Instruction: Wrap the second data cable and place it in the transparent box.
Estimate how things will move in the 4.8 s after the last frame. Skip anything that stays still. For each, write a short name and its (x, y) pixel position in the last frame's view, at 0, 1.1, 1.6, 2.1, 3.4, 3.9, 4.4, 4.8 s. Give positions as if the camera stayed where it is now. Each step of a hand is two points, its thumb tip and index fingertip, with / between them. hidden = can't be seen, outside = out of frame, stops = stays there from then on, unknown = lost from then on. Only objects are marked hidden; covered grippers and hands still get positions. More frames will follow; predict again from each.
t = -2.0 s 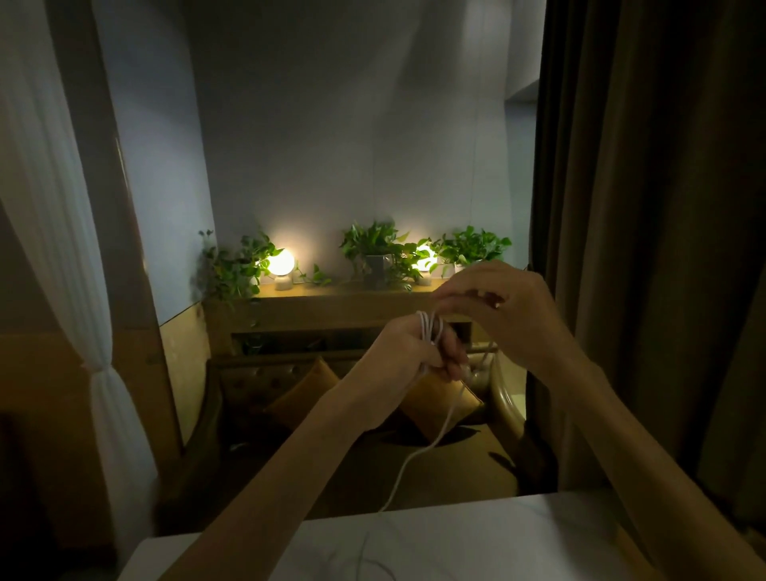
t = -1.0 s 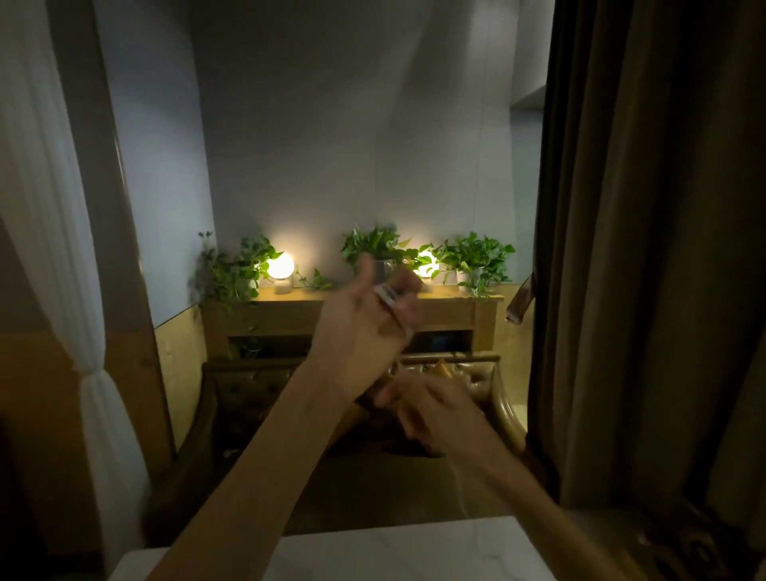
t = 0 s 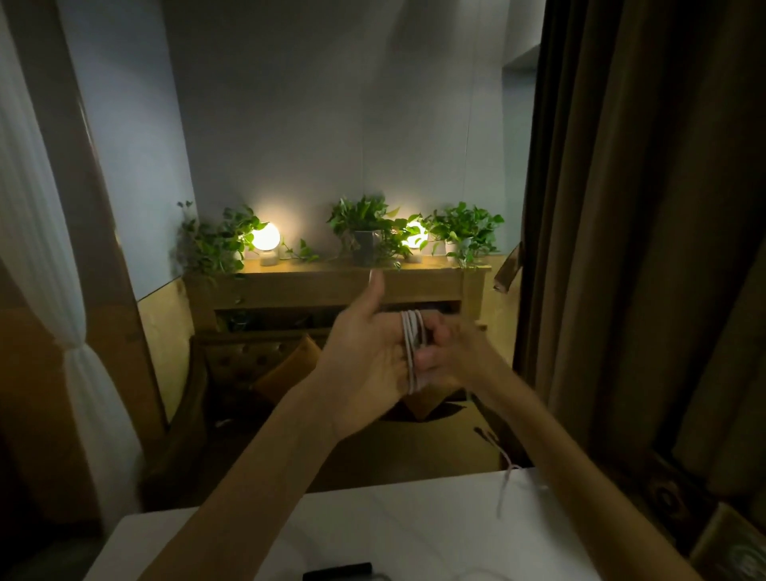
white data cable: (414, 350) (372, 336) (388, 309) (388, 328) (441, 402) (424, 412) (406, 422) (419, 394)
left hand: (387, 275)/(447, 334) (366, 274)/(399, 332) (351, 250)/(405, 282) (348, 263)/(406, 296) (483, 415)/(467, 426) unknown
right hand: (407, 334)/(396, 336) (401, 364)/(394, 364) (396, 389)/(386, 403) (404, 388)/(389, 399) (446, 410)/(424, 426) unknown

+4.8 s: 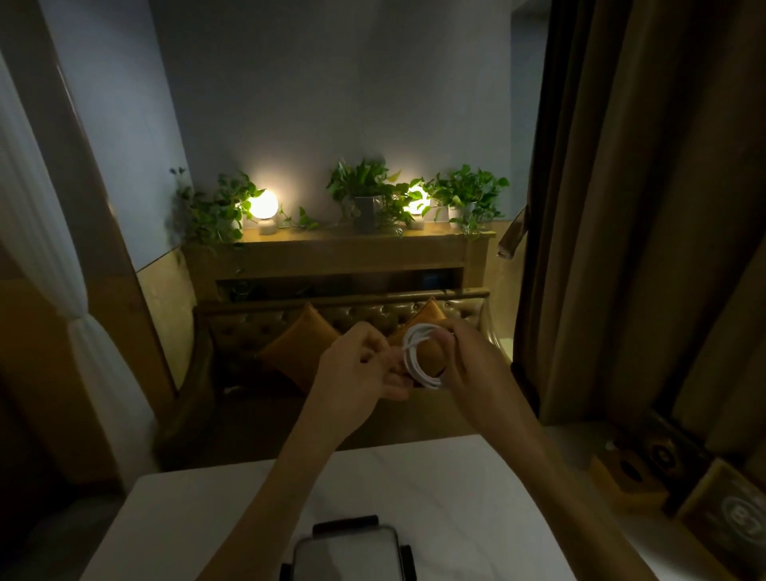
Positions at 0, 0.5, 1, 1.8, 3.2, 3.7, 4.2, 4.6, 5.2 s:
white data cable: (424, 356) (416, 363) (394, 372) (419, 363) (429, 367) (419, 392) (426, 388) (423, 384) (434, 377)
left hand: (396, 345)/(394, 349) (376, 345)/(389, 349) (379, 340)/(400, 353) (393, 355)/(397, 346) (414, 380)/(409, 377) (409, 367)/(413, 374) (430, 373)/(409, 351) (395, 366)/(421, 376) (380, 375)/(396, 370)
right hand: (446, 331)/(432, 324) (425, 337)/(409, 334) (413, 345)/(396, 342) (428, 357)/(423, 322) (443, 358)/(441, 339) (433, 378)/(419, 370) (431, 367)/(421, 357) (433, 353)/(409, 357) (445, 353)/(419, 355)

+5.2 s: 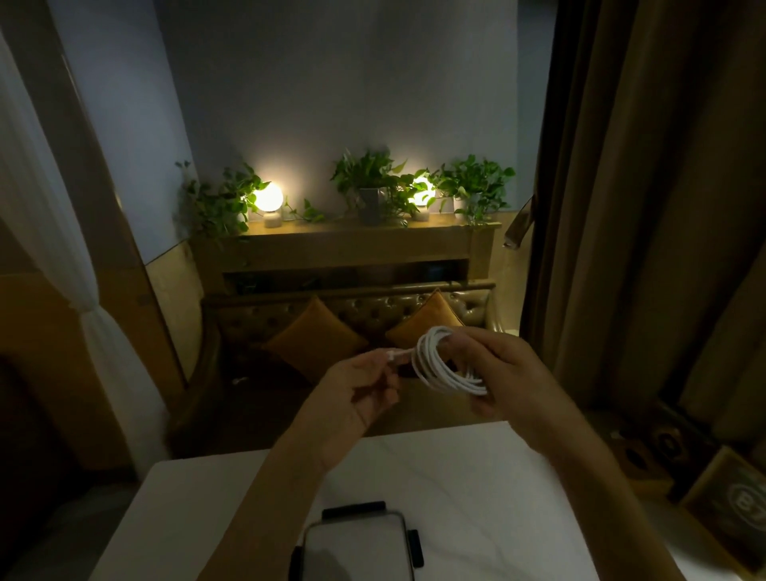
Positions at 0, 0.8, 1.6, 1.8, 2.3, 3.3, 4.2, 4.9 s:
white data cable: (443, 362) (412, 374) (431, 377) (431, 382) (434, 385) (402, 377) (401, 393) (408, 399)
left hand: (389, 360)/(405, 356) (413, 371)/(394, 344) (395, 377)/(410, 373) (394, 379)/(405, 375) (387, 366)/(399, 366) (388, 351)/(404, 360) (379, 363)/(392, 371) (389, 365)/(398, 380)
right hand: (454, 337)/(427, 340) (412, 356)/(407, 340) (440, 344)/(416, 346) (439, 345)/(419, 352) (441, 344)/(430, 352) (411, 346)/(392, 347) (430, 349)/(423, 349) (402, 401)/(387, 397)

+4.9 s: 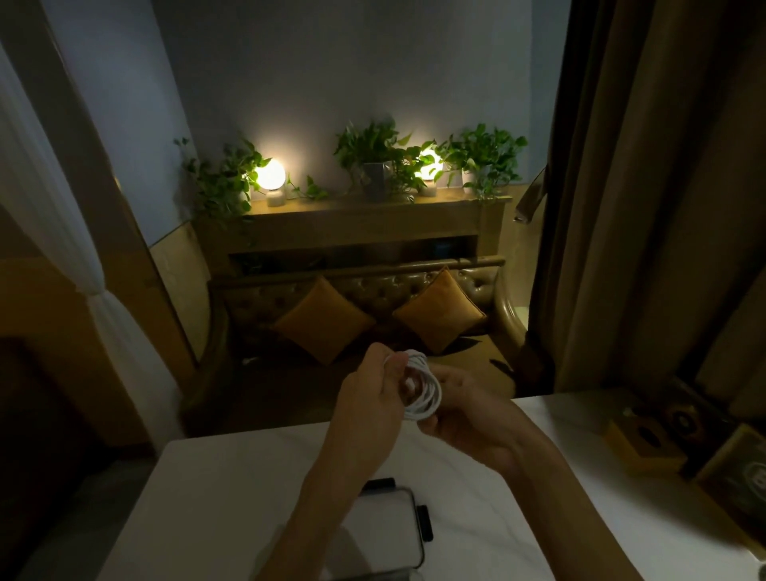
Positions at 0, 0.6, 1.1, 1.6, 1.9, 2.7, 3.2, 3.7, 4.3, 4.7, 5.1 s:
white data cable: (416, 385) (382, 353) (405, 361) (400, 379) (401, 366) (366, 370) (315, 370) (326, 379) (350, 439) (336, 495) (322, 550)
left hand: (396, 349)/(405, 365) (373, 339)/(377, 335) (377, 337)/(395, 324) (394, 344)/(425, 343) (386, 342)/(407, 335) (349, 343)/(371, 340) (314, 346)/(330, 344) (307, 348)/(325, 347) (341, 413)/(355, 403) (327, 458)/(351, 459) (303, 511)/(322, 512)
right hand: (409, 387)/(393, 383) (402, 361)/(391, 346) (442, 350)/(436, 333) (412, 343)/(404, 332) (415, 343)/(408, 331) (385, 380)/(385, 365) (359, 380)/(359, 361) (368, 392)/(371, 371) (364, 460)/(342, 422) (354, 508)/(343, 480) (330, 543)/(327, 536)

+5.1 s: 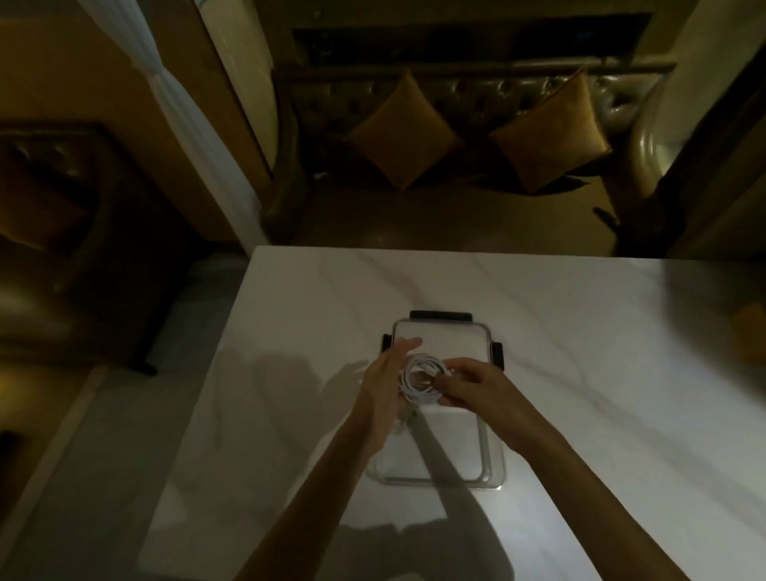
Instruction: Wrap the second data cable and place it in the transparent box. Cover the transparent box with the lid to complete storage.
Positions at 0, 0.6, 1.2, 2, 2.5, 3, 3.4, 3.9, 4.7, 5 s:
white data cable: (423, 379) (403, 380) (430, 362) (432, 372) (433, 412) (440, 423) (424, 414) stops
clear lid with black clips: (443, 349) (443, 349) (443, 349) (443, 349) (443, 349) (443, 349) (443, 349) (443, 349) (439, 349) (435, 335)
left hand: (406, 343)/(423, 345) (399, 359)/(398, 351) (438, 347)/(439, 340) (457, 340)/(447, 334) (447, 383)/(451, 390) (387, 428)/(372, 416) (373, 435)/(376, 424) (373, 431)/(375, 415) (393, 346)/(390, 349) (382, 334)/(378, 334)
right hand: (436, 379)/(430, 370) (414, 380)/(405, 367) (441, 344)/(427, 341) (444, 357)/(435, 358) (451, 398)/(448, 387) (450, 428)/(454, 423) (432, 423)/(431, 417) (443, 426)/(441, 419) (492, 355)/(498, 361) (493, 346)/(491, 348)

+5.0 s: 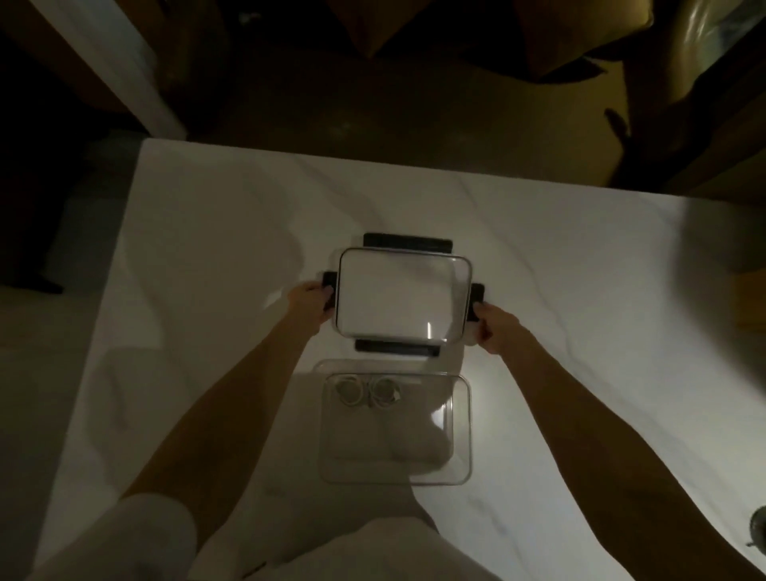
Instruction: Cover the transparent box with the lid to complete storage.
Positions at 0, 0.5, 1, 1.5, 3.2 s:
clear lid with black clips: (402, 296) (399, 324) (395, 468) (395, 462) (400, 407)
transparent box: (395, 426) (395, 426) (395, 426) (392, 432) (394, 387)
left hand: (332, 291)/(327, 287) (308, 296)/(291, 267) (313, 427)/(314, 438) (317, 422)/(318, 419) (364, 431)/(362, 407)
right hand: (473, 309)/(470, 310) (490, 312)/(502, 285) (473, 438)/(478, 423) (467, 449)/(481, 436) (438, 384)/(461, 353)

